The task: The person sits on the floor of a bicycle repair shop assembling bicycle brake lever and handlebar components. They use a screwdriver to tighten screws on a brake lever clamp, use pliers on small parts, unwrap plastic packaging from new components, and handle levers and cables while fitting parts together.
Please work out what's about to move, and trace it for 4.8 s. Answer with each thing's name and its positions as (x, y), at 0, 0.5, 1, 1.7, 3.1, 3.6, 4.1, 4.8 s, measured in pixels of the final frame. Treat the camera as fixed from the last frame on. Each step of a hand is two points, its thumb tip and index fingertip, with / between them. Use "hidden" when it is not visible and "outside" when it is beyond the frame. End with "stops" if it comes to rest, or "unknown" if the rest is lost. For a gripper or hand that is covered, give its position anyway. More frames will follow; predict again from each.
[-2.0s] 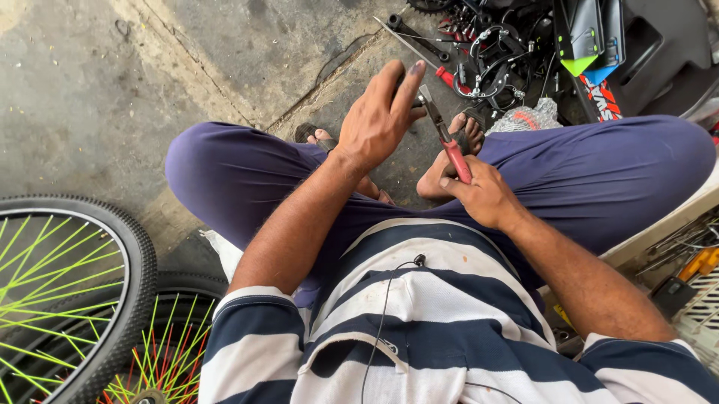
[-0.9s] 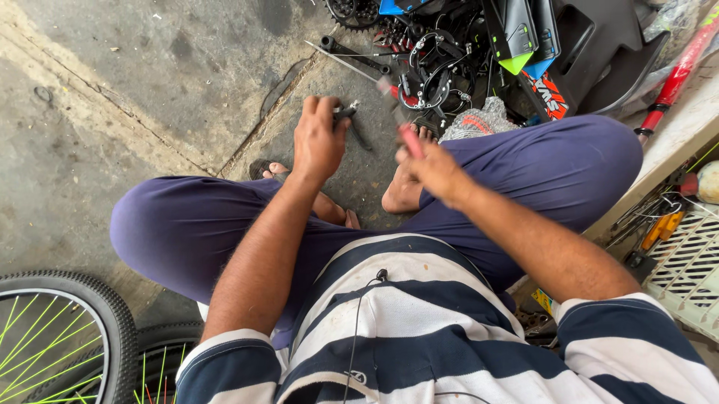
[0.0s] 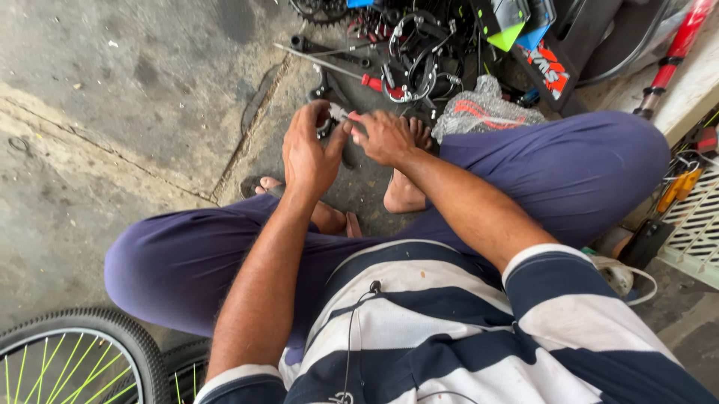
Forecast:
black brake lever: hidden hidden hidden hidden (261, 59) (270, 79) (259, 79) (236, 117)
black brake lever: hidden hidden hidden hidden (335, 106) (340, 122) (348, 141) (332, 166)
left hand: (349, 125)/(326, 104) (353, 127)/(331, 107) (359, 138)/(340, 116) (334, 119)/(316, 104) (266, 90)/(225, 50) (282, 104)/(233, 61) (252, 88)/(230, 76) (234, 109)/(209, 96)
right hand: (353, 134)/(359, 114) (402, 82)/(411, 79) (435, 53)/(443, 49) outside (311, 61)/(326, 89) (317, 75)/(326, 97) (340, 80)/(349, 111) (331, 143)/(325, 118)

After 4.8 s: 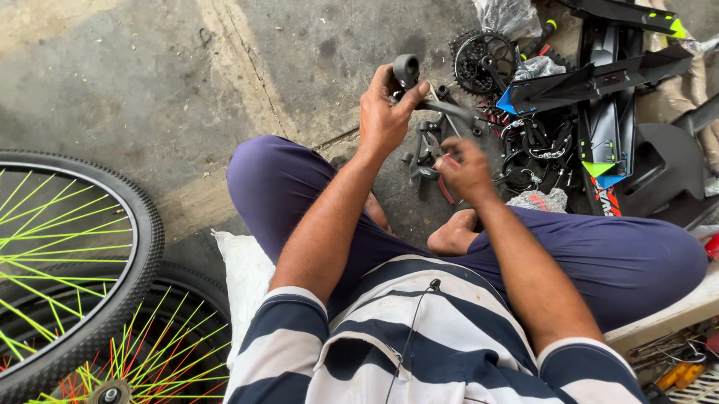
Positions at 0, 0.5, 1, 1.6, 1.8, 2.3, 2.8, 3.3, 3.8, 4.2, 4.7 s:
red-handled pliers: (442, 168) (442, 168) (443, 170) (438, 167) (438, 153) (521, 149) (472, 160) (469, 156) (478, 174) (473, 187) (484, 175)
black brake lever: (418, 92) (458, 90) (452, 112) (448, 115) (442, 103) (445, 133) (438, 145) (443, 120) (445, 132) (438, 142) (441, 136)
left hand: (425, 85)/(410, 71) (444, 100)/(429, 67) (433, 98)/(444, 75) (437, 88)/(448, 80) (443, 93)/(440, 77) (451, 123)/(450, 103) (451, 144)/(454, 123) (453, 136)/(445, 113) (453, 159)/(449, 97) (446, 163)/(442, 120) (444, 154)/(447, 126)
right hand: (437, 162)/(444, 142) (476, 124)/(475, 117) (436, 164)/(450, 151) (431, 170)/(438, 176) (430, 149)/(437, 165) (493, 198)/(502, 186) (465, 189)/(480, 157) (461, 186)/(462, 181) (475, 209)/(474, 196) (464, 218)/(468, 212) (477, 197)/(469, 189)

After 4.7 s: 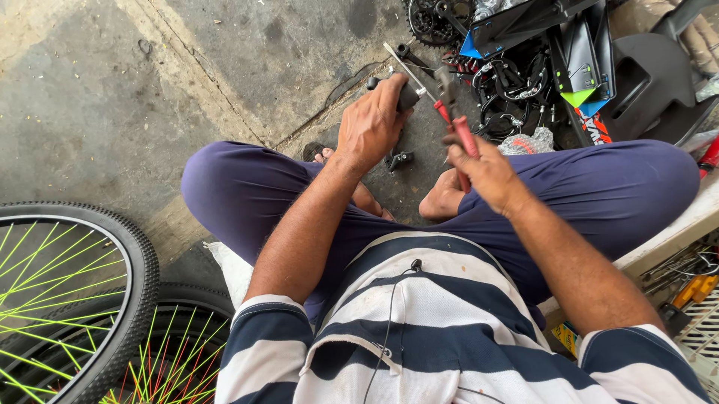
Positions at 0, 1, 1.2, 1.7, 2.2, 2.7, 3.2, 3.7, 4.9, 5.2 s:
red-handled pliers: (458, 126) (487, 93) (470, 95) (465, 92) (476, 106) (466, 99) (465, 80) (490, 68) (474, 119) (471, 120)
black brake lever: (402, 94) (390, 87) (390, 87) (398, 64) (403, 128) (408, 135) (418, 148) stops
black brake lever: (398, 158) (398, 158) (398, 158) (398, 158) (398, 158) (404, 144) (431, 76) (491, 121) (417, 134) (409, 131)
left hand: (409, 112)/(404, 81) (388, 104)/(371, 91) (384, 91)/(379, 62) (409, 70)/(394, 58) (390, 126)/(391, 111) (415, 124)/(405, 115) (436, 49)/(429, 48) (470, 131)/(491, 107) (416, 96)/(430, 89) (420, 90)/(429, 95)
right hand: (453, 150)/(445, 143) (474, 114)/(471, 107) (463, 124)/(462, 117) (457, 115)/(456, 111) (465, 127)/(467, 122) (462, 125)/(463, 122) (463, 104)/(453, 93) (498, 83)/(476, 78) (469, 156)/(462, 121) (468, 161)/(460, 127)

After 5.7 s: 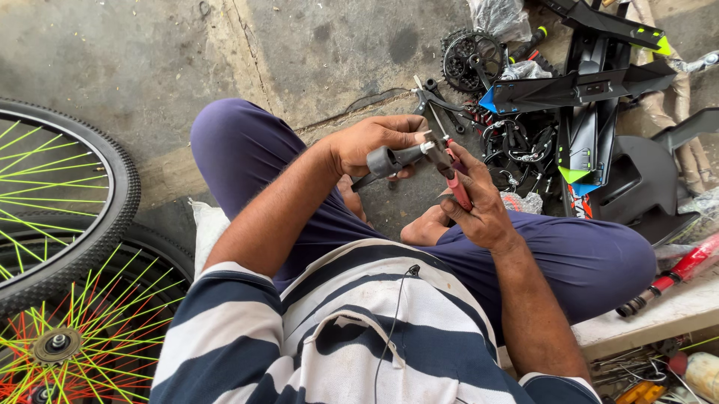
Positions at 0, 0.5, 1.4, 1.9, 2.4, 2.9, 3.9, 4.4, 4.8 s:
red-handled pliers: (449, 176) (449, 178) (442, 159) (446, 159) (448, 167) (481, 141) (489, 142) (488, 143) (487, 152)
black brake lever: (390, 160) (385, 140) (388, 123) (412, 119) (427, 128) (410, 125) (398, 113) (400, 120) (411, 131)
left hand: (423, 135)/(437, 142) (397, 135)/(416, 124) (397, 106)/(401, 90) (421, 134)/(414, 88) (423, 147)/(434, 114) (418, 141)/(416, 106) (392, 126)/(391, 85) (389, 133)/(394, 94) (388, 155)/(406, 109)
right hand: (440, 203)/(441, 167) (438, 199)/(441, 181) (438, 193)/(434, 177) (434, 193)/(436, 192) (435, 190)/(438, 193) (463, 172)/(460, 155) (492, 182)/(503, 146) (493, 180)/(501, 148) (485, 190)/(498, 158)

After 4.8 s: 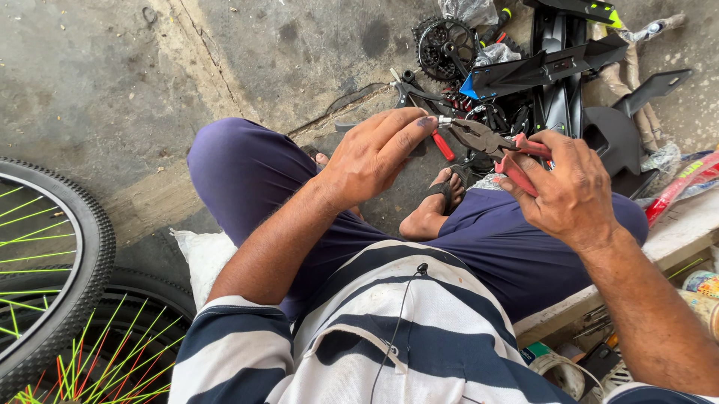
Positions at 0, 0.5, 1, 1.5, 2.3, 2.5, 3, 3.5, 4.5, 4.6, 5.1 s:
red-handled pliers: (500, 148) (506, 157) (504, 160) (514, 149) (466, 152) (453, 152) (447, 155) (444, 159) (429, 161) (423, 162) (404, 159)
black brake lever: (420, 135) (418, 145) (417, 145) (400, 125) (373, 121) (377, 125) (378, 122) (377, 123) (368, 111) (370, 107) (395, 97)
left hand: (407, 164)/(431, 119) (416, 169)/(429, 126) (419, 166)/(428, 124) (409, 147)/(409, 103) (378, 97)/(386, 85) (385, 103)/(387, 91) (391, 108)/(384, 94) (390, 108)/(382, 95) (349, 78)/(363, 66) (355, 80)/(364, 69) (385, 77)/(375, 80)
right hand: (502, 185)/(513, 154) (513, 184)/(525, 160) (515, 179)/(526, 167) (519, 180)/(535, 157) (504, 159)/(491, 126) (507, 155)/(487, 129) (500, 152)/(491, 136) (491, 155)/(487, 138) (437, 182)/(440, 163) (428, 177)/(431, 158) (399, 132)/(394, 121)

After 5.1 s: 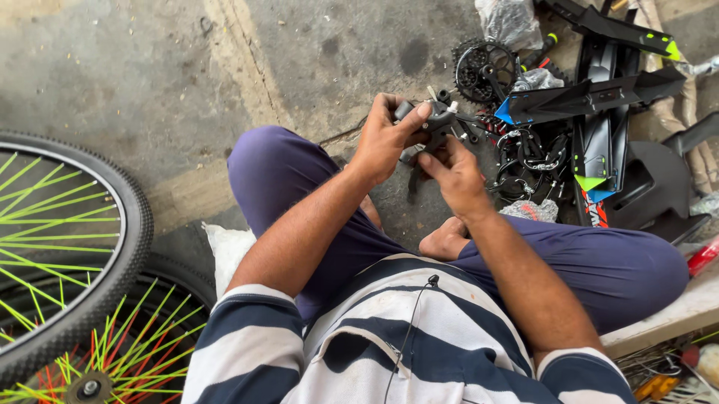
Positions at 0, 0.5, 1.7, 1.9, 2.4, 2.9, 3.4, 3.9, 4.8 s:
red-handled pliers: (429, 180) (408, 176) stops
red-handled screwdriver: (454, 126) hidden (449, 137) (446, 144) (467, 160) (452, 171) (459, 180) (461, 174) (467, 138)
black brake lever: (427, 121) (433, 123) (394, 76) (396, 77) (386, 85) (384, 86) (391, 89) (397, 90) (368, 66)
left hand: (419, 102)/(409, 103) (426, 124)/(417, 97) (408, 103)/(398, 85) (409, 103)/(398, 81) (402, 99)/(384, 91) (402, 98)/(377, 88) (406, 104)/(381, 91) (410, 107)/(385, 95) (394, 83)/(373, 70)
right hand: (428, 156)/(424, 144) (464, 131)/(452, 135) (442, 175)/(448, 158) (435, 181)/(442, 166) (485, 196)/(491, 166) (491, 228)/(492, 204) (500, 241)/(499, 214) (499, 234)/(501, 208) (482, 182)/(485, 162)

